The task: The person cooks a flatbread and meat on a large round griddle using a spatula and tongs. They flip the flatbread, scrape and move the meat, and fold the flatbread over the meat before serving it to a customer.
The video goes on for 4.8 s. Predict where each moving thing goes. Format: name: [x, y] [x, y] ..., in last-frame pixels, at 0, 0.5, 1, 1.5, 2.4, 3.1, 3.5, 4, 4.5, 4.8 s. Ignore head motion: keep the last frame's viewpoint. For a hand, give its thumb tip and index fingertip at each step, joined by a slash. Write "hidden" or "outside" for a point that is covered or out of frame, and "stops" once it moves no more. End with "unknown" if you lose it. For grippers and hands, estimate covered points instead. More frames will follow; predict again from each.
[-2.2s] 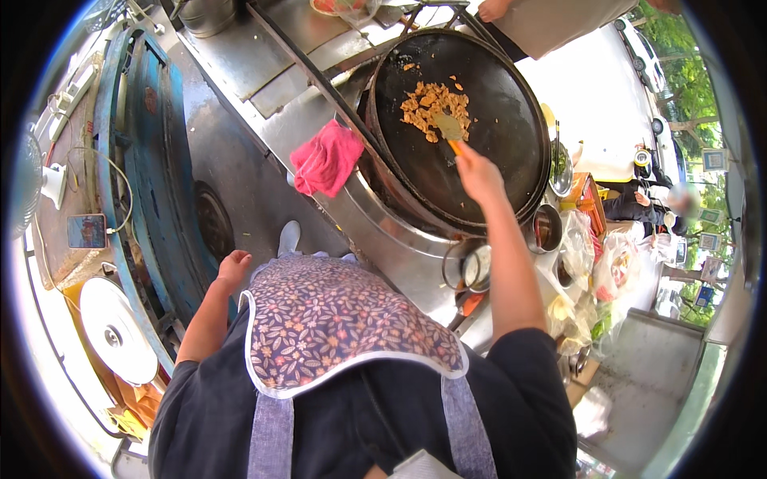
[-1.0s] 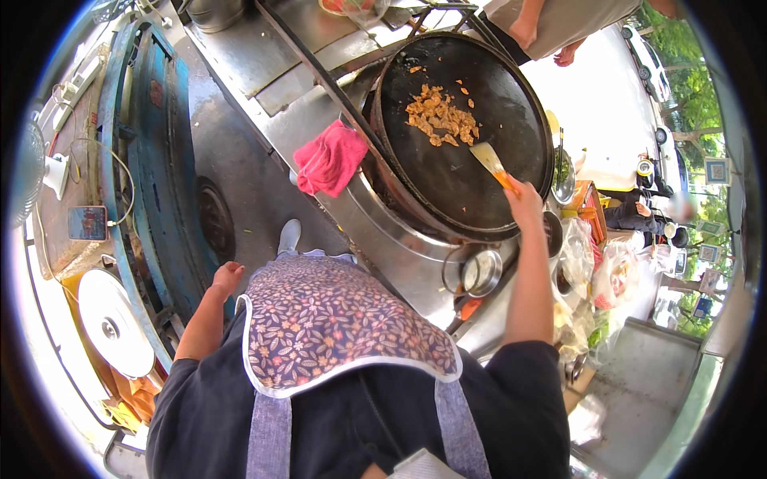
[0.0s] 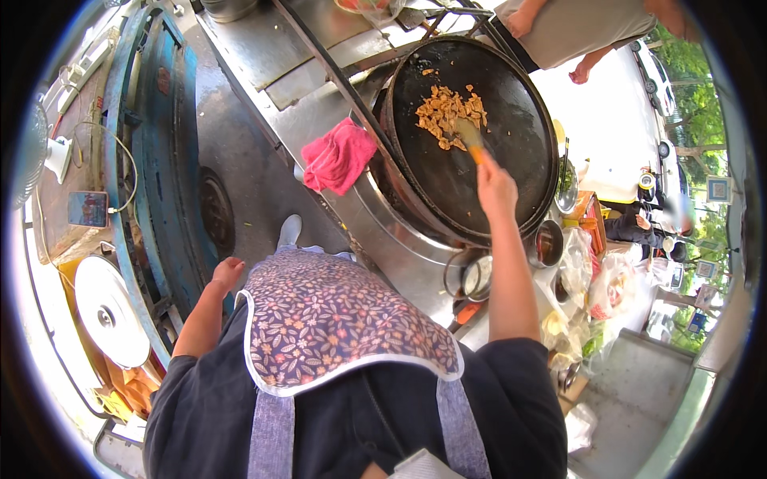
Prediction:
metal spatula with orange handle: [475, 147] [483, 146] [486, 138] [491, 130] [469, 144] [488, 173] [441, 130] [472, 131] [442, 141] [467, 130]
left hand: [243, 263]/[241, 264] [248, 250]/[245, 251] [249, 252]/[247, 252] [247, 263]/[244, 263] [247, 256]/[244, 256] [248, 257]/[246, 258] [244, 261]/[241, 261] [245, 268]/[241, 268] [255, 256]/[251, 256] [254, 252]/[251, 251]
right hand: [480, 167]/[483, 152] [486, 166]/[487, 154] [487, 159]/[488, 148] [493, 143]/[494, 134] [468, 161]/[473, 145] [492, 195]/[495, 177] [448, 150]/[456, 138] [486, 158]/[479, 135] [446, 159]/[449, 146] [472, 146]/[472, 137]

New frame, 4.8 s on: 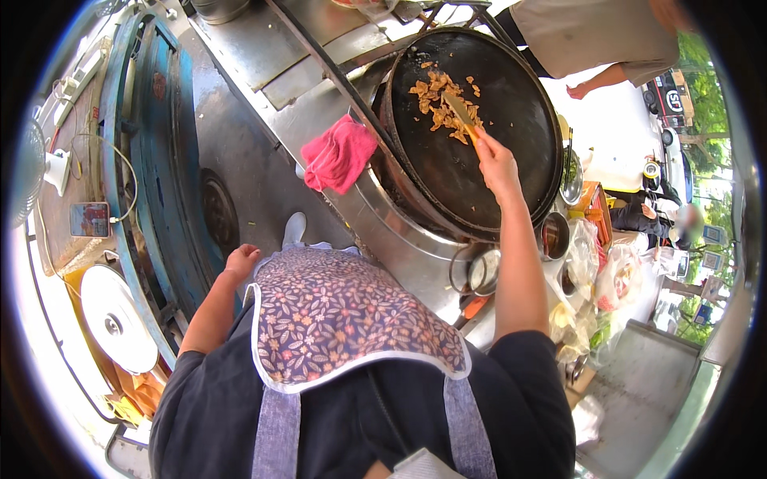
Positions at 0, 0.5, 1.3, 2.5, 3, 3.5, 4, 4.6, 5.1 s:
metal spatula with orange handle: [469, 123] [478, 114] [452, 100] [472, 112] [477, 113] [508, 180] [497, 120] [460, 139] [455, 126]
pile of browned meat pieces: [445, 104] [448, 108] [447, 113] [453, 107] [448, 113] [459, 117] [454, 105] stops
left hand: [258, 252]/[256, 252] [260, 258]/[257, 258] [256, 274]/[254, 274] [255, 265]/[253, 264] [252, 276]/[249, 276] [257, 245]/[254, 245] [252, 265]/[249, 265] [258, 255]/[255, 255] [251, 269]/[247, 270]
right hand: [474, 140]/[474, 131] [475, 128]/[476, 119] [459, 116]/[460, 102] [478, 125]/[479, 116] [479, 128]/[484, 117] [514, 193]/[519, 180] [501, 146]/[505, 127] [460, 155]/[464, 143] [456, 142]/[460, 129]

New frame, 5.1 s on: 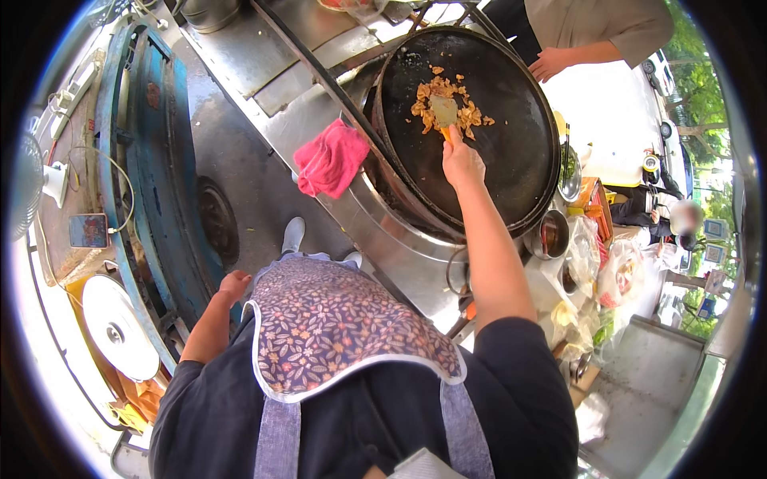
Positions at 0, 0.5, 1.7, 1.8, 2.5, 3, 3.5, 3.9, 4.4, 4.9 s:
metal spatula with orange handle: [447, 125] [452, 83] [476, 140] [465, 127] [496, 176] [488, 122] [465, 129] [473, 117] [482, 129] [462, 129]
left hand: [250, 276]/[247, 276] [257, 276]/[254, 276] [258, 264]/[256, 264] [253, 267]/[249, 267] [256, 262]/[253, 262] [258, 260]/[255, 260] [251, 262]/[247, 262] [259, 257]/[256, 256] [255, 268]/[253, 267] [251, 273]/[248, 273]
right hand: [449, 141]/[453, 128] [456, 101]/[459, 85] [476, 152]/[478, 138] [463, 146]/[466, 131] [500, 188]/[505, 178] [492, 147]/[496, 127] [471, 148]/[472, 136] [478, 131]/[477, 126] [487, 147]/[490, 137] [464, 142]/[472, 135]

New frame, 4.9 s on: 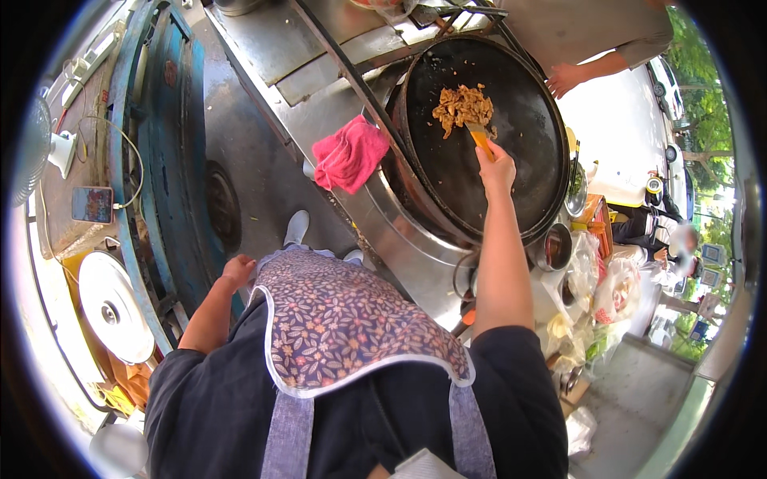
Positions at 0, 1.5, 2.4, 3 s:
pile of browned meat pieces: [463, 109] [473, 115] [473, 114] [470, 123]
right hand: [480, 151]/[489, 145] [492, 175]/[497, 158] [485, 149]/[488, 138] [488, 158]/[495, 146]

